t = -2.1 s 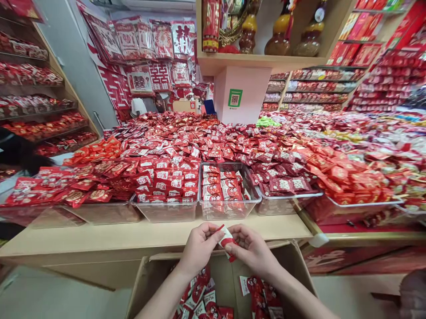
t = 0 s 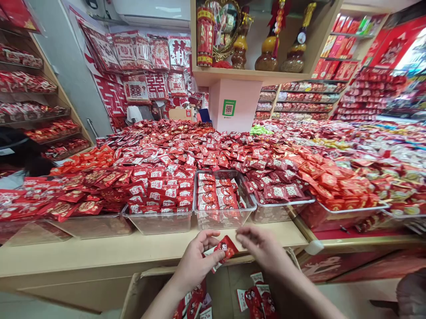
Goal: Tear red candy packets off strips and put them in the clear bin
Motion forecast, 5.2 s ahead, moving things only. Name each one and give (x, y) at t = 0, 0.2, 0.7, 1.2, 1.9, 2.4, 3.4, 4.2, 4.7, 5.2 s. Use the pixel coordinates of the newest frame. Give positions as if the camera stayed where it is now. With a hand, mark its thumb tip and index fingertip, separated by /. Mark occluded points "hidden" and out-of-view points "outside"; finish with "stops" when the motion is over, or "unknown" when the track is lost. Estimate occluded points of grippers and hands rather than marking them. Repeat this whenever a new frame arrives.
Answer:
red and white candy packet: (224, 251) (220, 245) (229, 212) hidden hidden hidden hidden hidden hidden hidden
left hand: (225, 250)/(220, 234) (221, 245)/(217, 232) (216, 241)/(211, 226) (219, 247)/(220, 238) (221, 253)/(226, 248) (222, 256)/(227, 252) (207, 233)/(203, 227) (209, 236)/(207, 230) (212, 238)/(212, 236) (213, 240)/(214, 238)
right hand: (238, 233)/(235, 232) (241, 204)/(238, 206) (236, 217)/(236, 220) (236, 174)/(234, 176) (235, 187)/(231, 182) (236, 178)/(234, 178) (214, 228)/(219, 231) (229, 175)/(228, 173) (231, 178)/(228, 177) (232, 180)/(230, 176)

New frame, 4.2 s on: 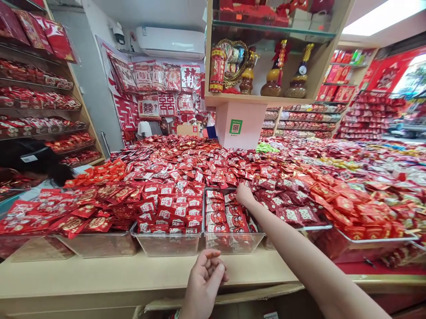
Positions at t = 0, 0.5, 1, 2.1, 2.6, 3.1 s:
left hand: (223, 263)/(221, 256) (226, 266)/(226, 263) (227, 269)/(228, 266) (232, 277)/(235, 278) (234, 280)/(237, 281) (236, 281)/(240, 282)

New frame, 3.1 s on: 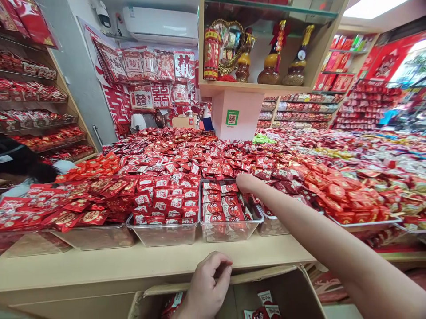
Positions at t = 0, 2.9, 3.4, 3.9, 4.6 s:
left hand: (230, 267)/(234, 267) (224, 253)/(221, 249) stops

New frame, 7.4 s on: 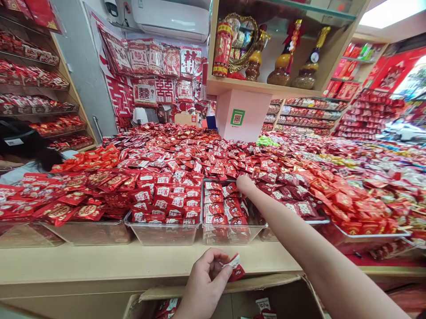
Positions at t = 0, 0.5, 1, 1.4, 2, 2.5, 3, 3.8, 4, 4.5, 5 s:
red and white candy packet: (234, 269) (236, 271) (236, 269) (236, 270) (231, 268) (231, 271) (223, 272) (217, 289) (224, 291) stops
left hand: (233, 265)/(232, 260) (232, 263)/(231, 263) (232, 263)/(231, 263) (233, 263)/(231, 263) (223, 254)/(224, 251) (223, 254)/(225, 252) (219, 252)/(219, 253) (228, 253)/(232, 254) (235, 261)/(239, 266) stops

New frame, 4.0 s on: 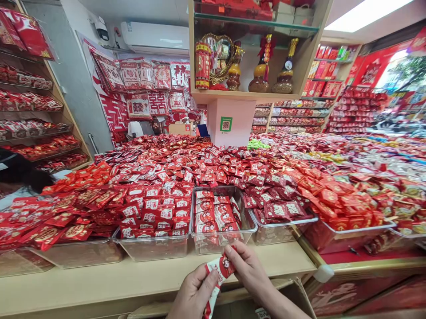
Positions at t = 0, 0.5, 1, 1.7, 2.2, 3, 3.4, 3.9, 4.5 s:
red and white candy packet: (210, 304) (209, 302) (209, 302) (203, 298) (198, 303) (205, 302) (197, 294) (208, 263) (213, 275)
red and white candy packet: (221, 267) (223, 266) (223, 269) (215, 270) (215, 260) hidden hidden hidden hidden
left hand: (220, 272)/(227, 276) (217, 273)/(226, 278) (217, 271)/(226, 279) (212, 264)/(221, 264) (207, 260)/(215, 274) (213, 267)/(216, 283) (203, 267)/(210, 275) (201, 260)/(198, 261) (207, 263)/(209, 264)
right hand: (226, 250)/(231, 263) (229, 245)/(232, 260) (228, 245)/(231, 262) (223, 288)/(225, 280) (225, 267)/(228, 265) (223, 194)/(221, 197) (223, 197)/(223, 196) (208, 281)/(216, 278) (215, 278)/(218, 286)

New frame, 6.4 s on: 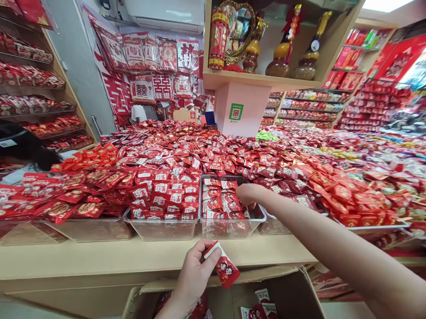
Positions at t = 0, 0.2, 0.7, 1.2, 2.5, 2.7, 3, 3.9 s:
red and white candy packet: (224, 266) (223, 266) (223, 267) (223, 269) (209, 287) (210, 286) (213, 282) (211, 277)
red and white candy packet: hidden hidden hidden (232, 191) (223, 245) (223, 251) (224, 247) (227, 221)
left hand: (220, 248)/(220, 251) (219, 248)/(220, 252) (220, 250)/(220, 253) (221, 252)/(221, 255) (215, 244)/(218, 235) (215, 242)/(221, 240) (217, 244)/(222, 243) (211, 240)/(214, 239)
right hand: (249, 206)/(244, 207) (244, 194)/(239, 193) unknown

